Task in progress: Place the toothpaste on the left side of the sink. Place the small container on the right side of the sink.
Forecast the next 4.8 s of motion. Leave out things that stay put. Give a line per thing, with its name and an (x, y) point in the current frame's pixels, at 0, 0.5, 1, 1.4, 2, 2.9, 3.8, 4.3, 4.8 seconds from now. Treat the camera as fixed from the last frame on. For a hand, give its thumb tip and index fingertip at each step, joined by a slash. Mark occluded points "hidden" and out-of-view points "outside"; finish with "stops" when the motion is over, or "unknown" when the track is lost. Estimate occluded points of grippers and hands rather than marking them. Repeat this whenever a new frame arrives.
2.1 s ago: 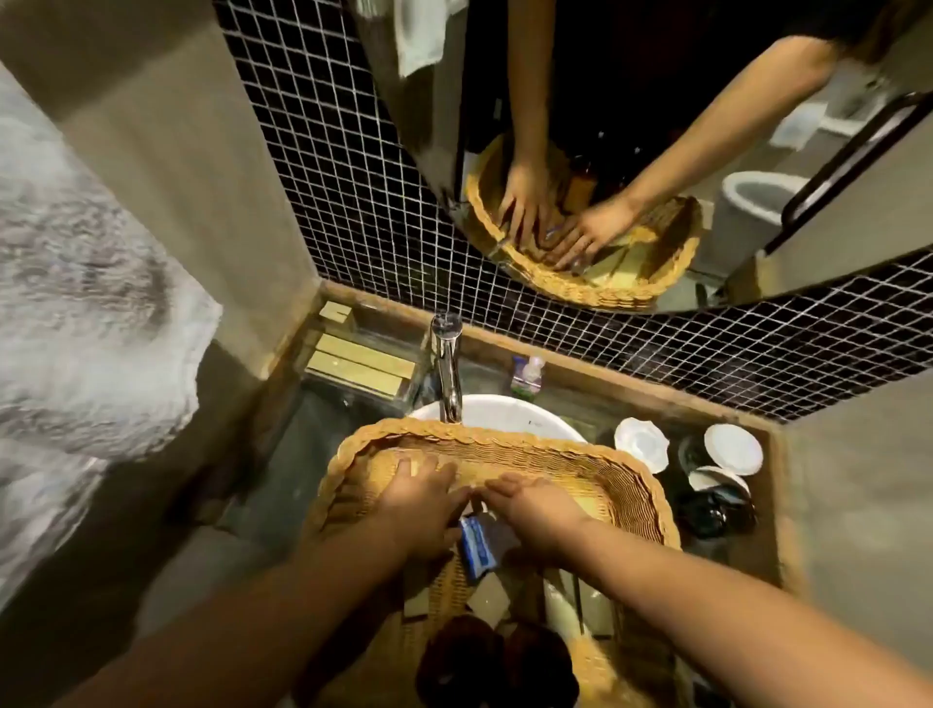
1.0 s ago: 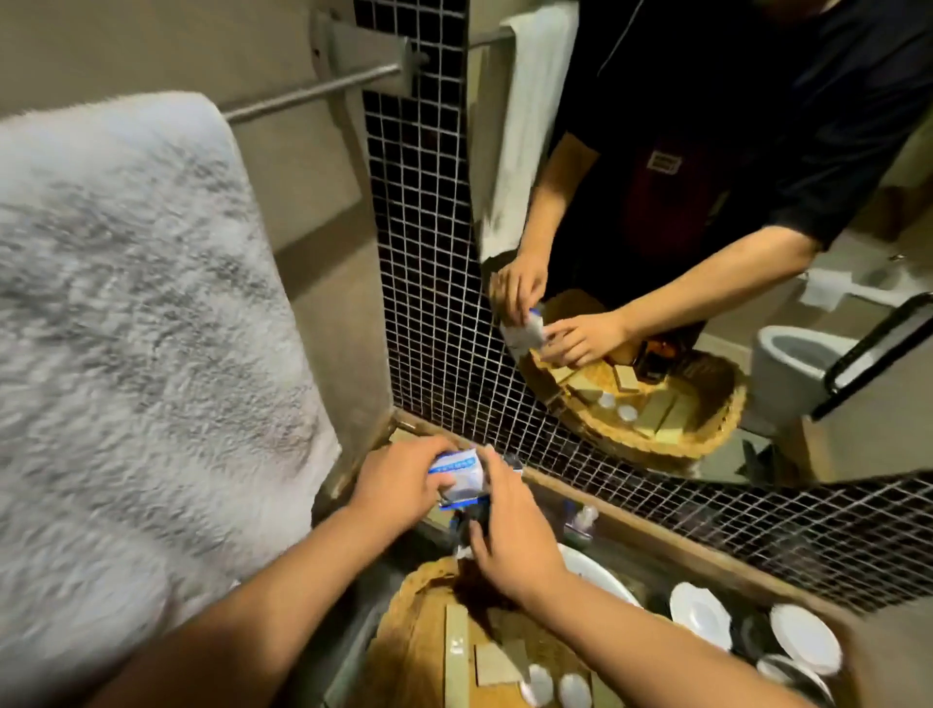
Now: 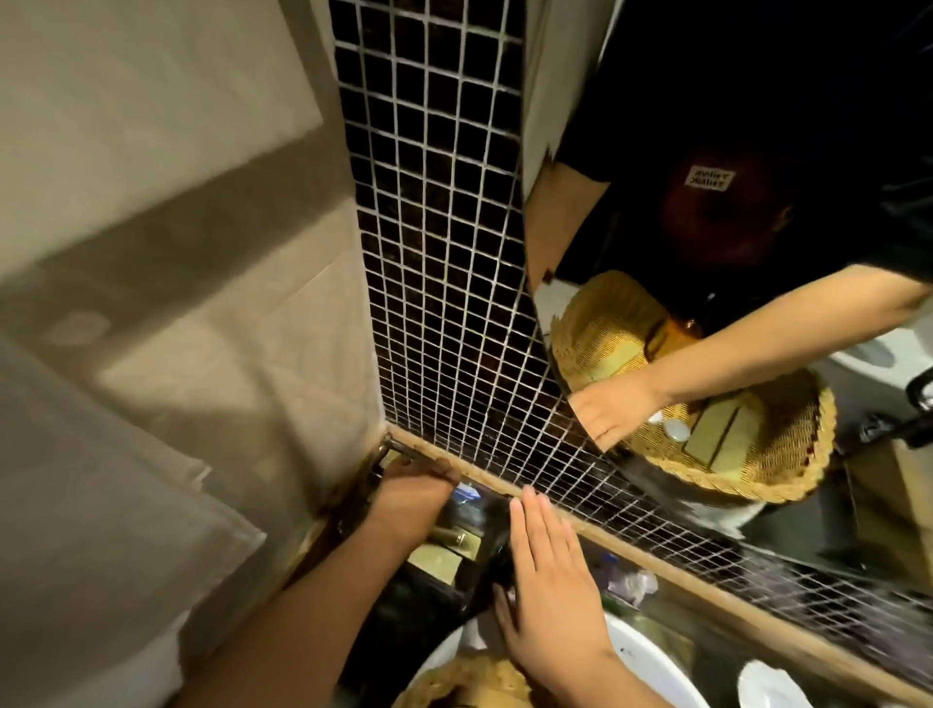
blue and white toothpaste packet: (465, 493) (464, 504) (442, 494) stops
left hand: (430, 520)/(447, 491) (425, 533)/(461, 466) (417, 568)/(453, 488) (499, 553)/(519, 488) outside outside outside outside outside/(816, 703)
right hand: (495, 584)/(519, 501) (496, 587)/(520, 504) (502, 593)/(524, 505) (561, 655)/(581, 557) outside outside outside outside outside

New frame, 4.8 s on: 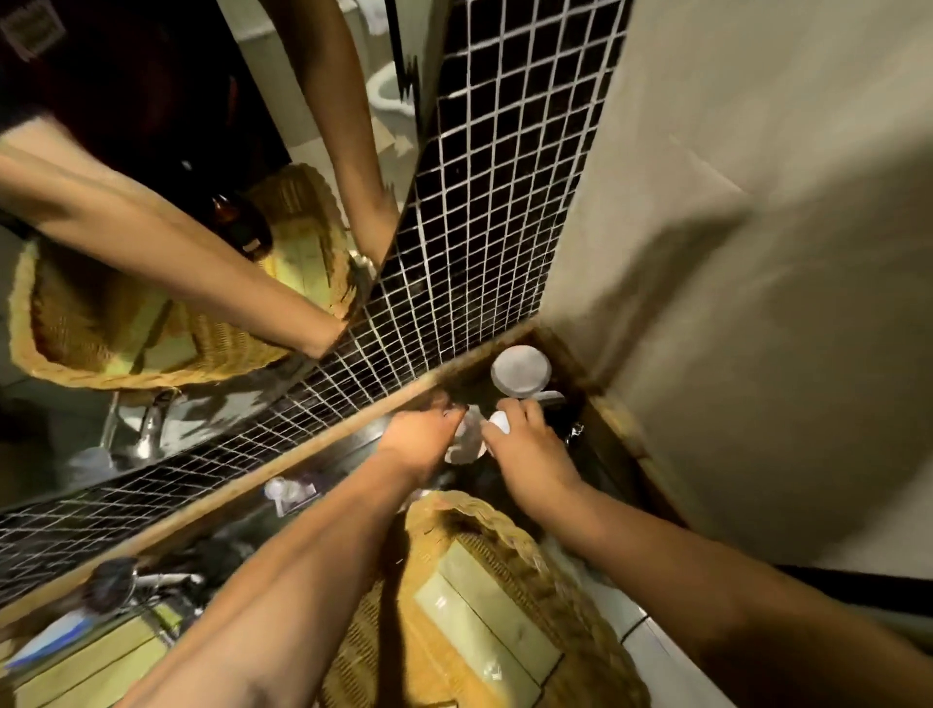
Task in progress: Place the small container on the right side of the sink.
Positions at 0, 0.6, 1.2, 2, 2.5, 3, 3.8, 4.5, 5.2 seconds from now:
small round white container: (499, 423) (507, 439) (510, 447) (465, 432) (455, 428) stops
left hand: (444, 453)/(457, 412) (445, 445)/(473, 417) (447, 459)/(478, 417) (417, 464)/(439, 422) (413, 471)/(436, 432) (428, 463)/(444, 433) (426, 468)/(442, 432) (423, 471)/(441, 429) (425, 471)/(448, 440)
right hand: (507, 455)/(483, 415) (521, 471)/(510, 453) (530, 498)/(518, 477) (476, 453)/(452, 432) (470, 454)/(447, 435) (474, 476)/(465, 450) (491, 482)/(488, 454) (487, 477)/(477, 437) (488, 483)/(475, 447)

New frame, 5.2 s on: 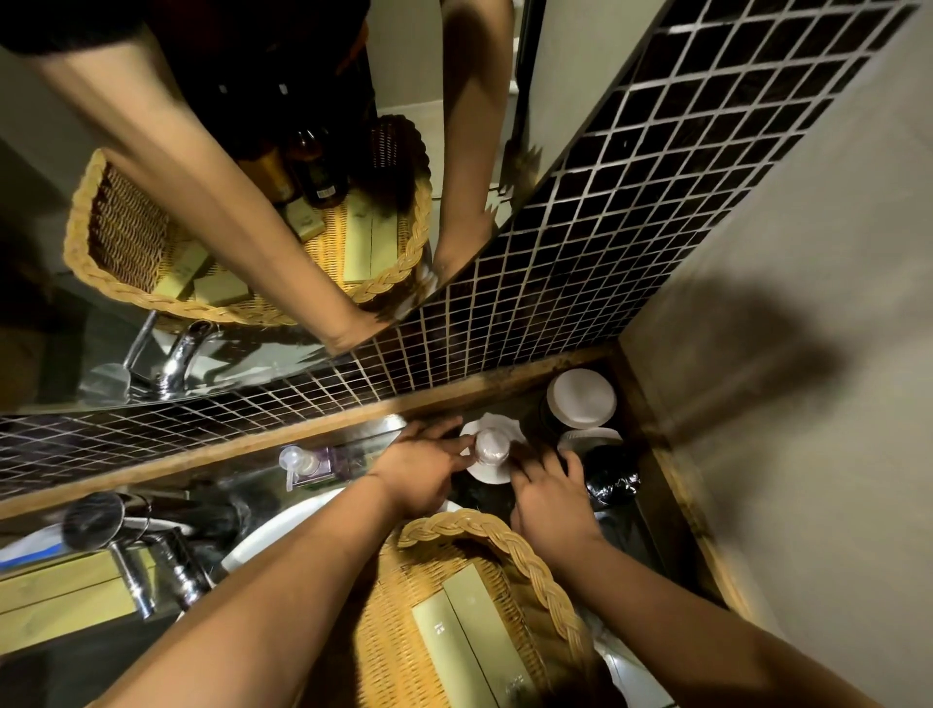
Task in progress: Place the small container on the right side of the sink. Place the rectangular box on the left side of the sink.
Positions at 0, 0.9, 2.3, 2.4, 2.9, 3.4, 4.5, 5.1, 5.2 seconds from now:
long yellow rectangular box: (450, 652) (450, 652) (450, 652) (450, 652) (375, 658) (393, 652) (2, 693) (68, 614) (71, 612)
long yellow rectangular box: (488, 638) (488, 638) (488, 638) (488, 638) (385, 598) (410, 575) (164, 613) (174, 601) (192, 588)
left hand: (449, 478)/(481, 450) (435, 570)/(433, 494) outside/(389, 641) outside/(372, 645) outside/(334, 665) (345, 687)/(368, 616) outside outside/(33, 591) outside/(30, 599)
right hand: (515, 511)/(509, 466) (543, 573)/(522, 489) outside/(394, 635) outside/(376, 643) (424, 687)/(379, 636) (446, 631)/(408, 572) (237, 643)/(37, 682) (220, 636)/(41, 668) (246, 641)/(87, 636)

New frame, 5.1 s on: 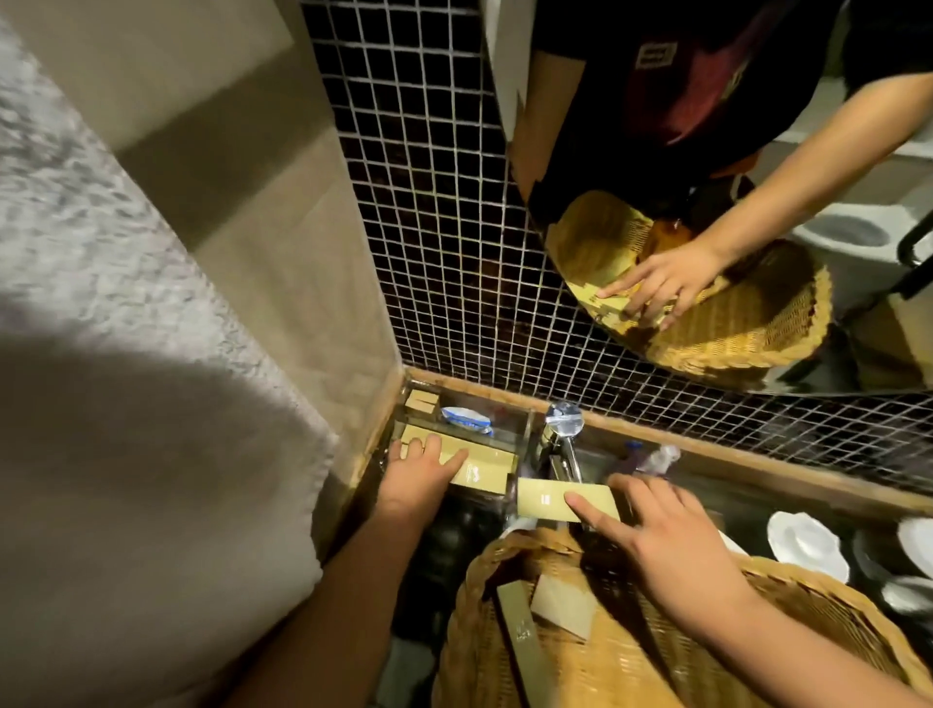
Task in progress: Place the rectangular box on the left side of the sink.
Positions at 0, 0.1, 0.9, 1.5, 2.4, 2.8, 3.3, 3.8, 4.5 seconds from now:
long yellow rectangular box: (569, 501) (568, 499) (552, 497) (553, 496) (496, 468) (445, 457) (437, 455) (432, 453) (452, 460)
left hand: (419, 488)/(460, 443) (423, 485)/(454, 447) (444, 534)/(468, 466) (453, 531)/(466, 474) (427, 547)/(423, 491) (421, 561)/(414, 504) (444, 563)/(439, 505) (436, 565)/(438, 508) (432, 554)/(426, 501)
right hand: (627, 541)/(571, 484) (638, 557)/(569, 484) (631, 580)/(564, 489) (625, 566)/(561, 483) (554, 517)/(503, 450) (516, 495)/(454, 441) (473, 471)/(440, 451) (457, 476)/(429, 452) (450, 524)/(456, 473)

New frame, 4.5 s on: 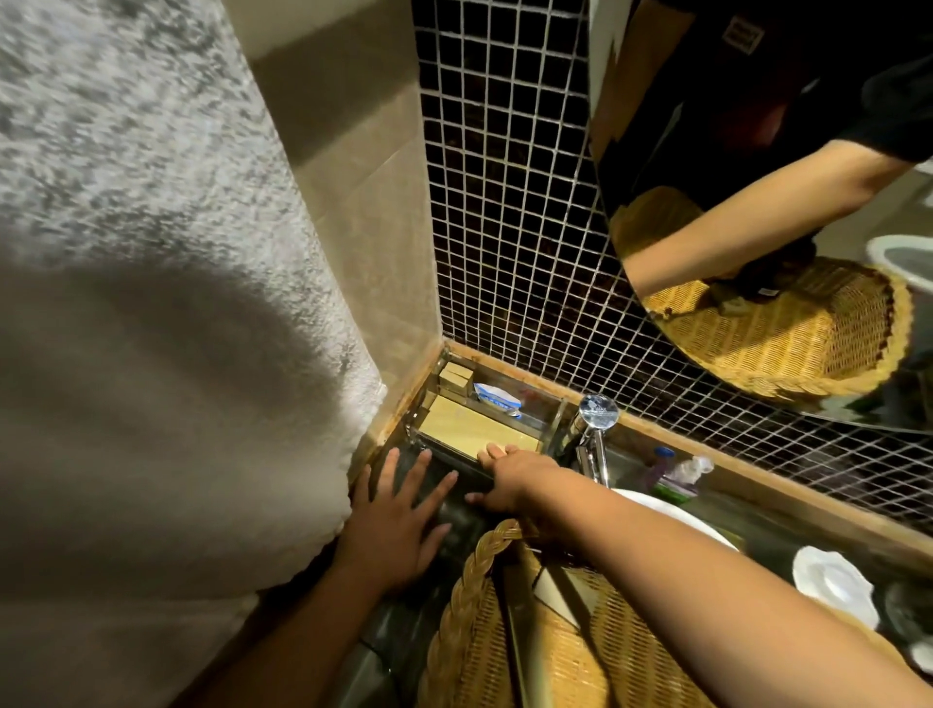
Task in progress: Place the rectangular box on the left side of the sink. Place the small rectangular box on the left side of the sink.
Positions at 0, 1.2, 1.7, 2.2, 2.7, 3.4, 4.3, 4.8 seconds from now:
small yellow rectangular box: (566, 596) (566, 596) (566, 596) (566, 596) (566, 596) (594, 595) (610, 615) (599, 612)
small yellow rectangular box: outside outside outside outside (668, 636) (659, 642) (656, 632) (644, 622)
long narrow yellow box: (525, 638) (525, 638) (525, 638) (517, 645) (558, 677) (581, 694) stops
left hand: (447, 519)/(448, 468) (601, 693)/(616, 601) outside/(613, 678) outside/(561, 681) outside/(614, 675) (600, 650)/(632, 594) (605, 667)/(616, 629) (599, 619)/(612, 574)
right hand: (467, 495)/(480, 449) (639, 696)/(626, 597) outside/(625, 681) outside (709, 676)/(701, 622) (688, 685)/(653, 617) (659, 659)/(661, 594) (673, 632)/(664, 569)

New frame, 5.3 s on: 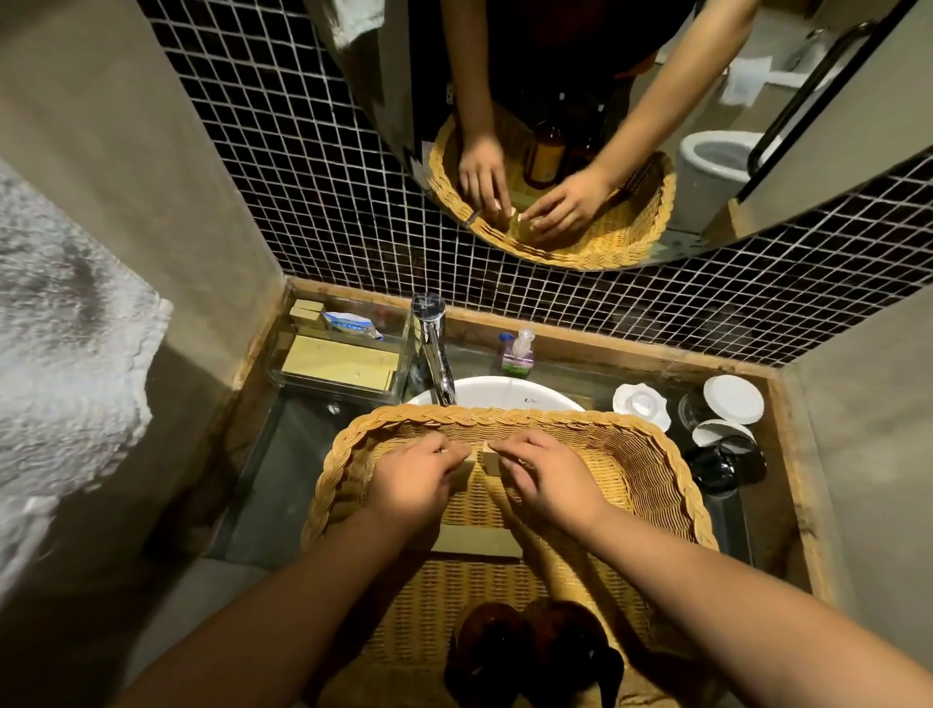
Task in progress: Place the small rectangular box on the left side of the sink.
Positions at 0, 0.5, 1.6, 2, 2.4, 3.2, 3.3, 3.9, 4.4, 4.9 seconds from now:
small yellow rectangular box: (459, 470) (400, 364) (293, 324) (306, 331) (303, 300) stops
small yellow rectangular box: (493, 466) (455, 366) (320, 291) (329, 307) (343, 306) (329, 310) stops
left hand: (455, 466)/(473, 436) (374, 378)/(412, 317) (265, 331)/(267, 306) (281, 334)/(278, 304) (296, 343)/(304, 311) (287, 350)/(295, 319) (288, 351)/(296, 322) (328, 340)/(321, 331) (345, 355)/(354, 327) (325, 358)/(327, 315)
right hand: (508, 459)/(491, 436) (472, 358)/(459, 326) (328, 301)/(322, 277) (347, 309)/(343, 303) (358, 307)/(354, 301) (333, 317)/(329, 314) (327, 330)/(328, 309) (344, 322)/(352, 312) (389, 323)/(374, 291) (386, 335)/(368, 292)

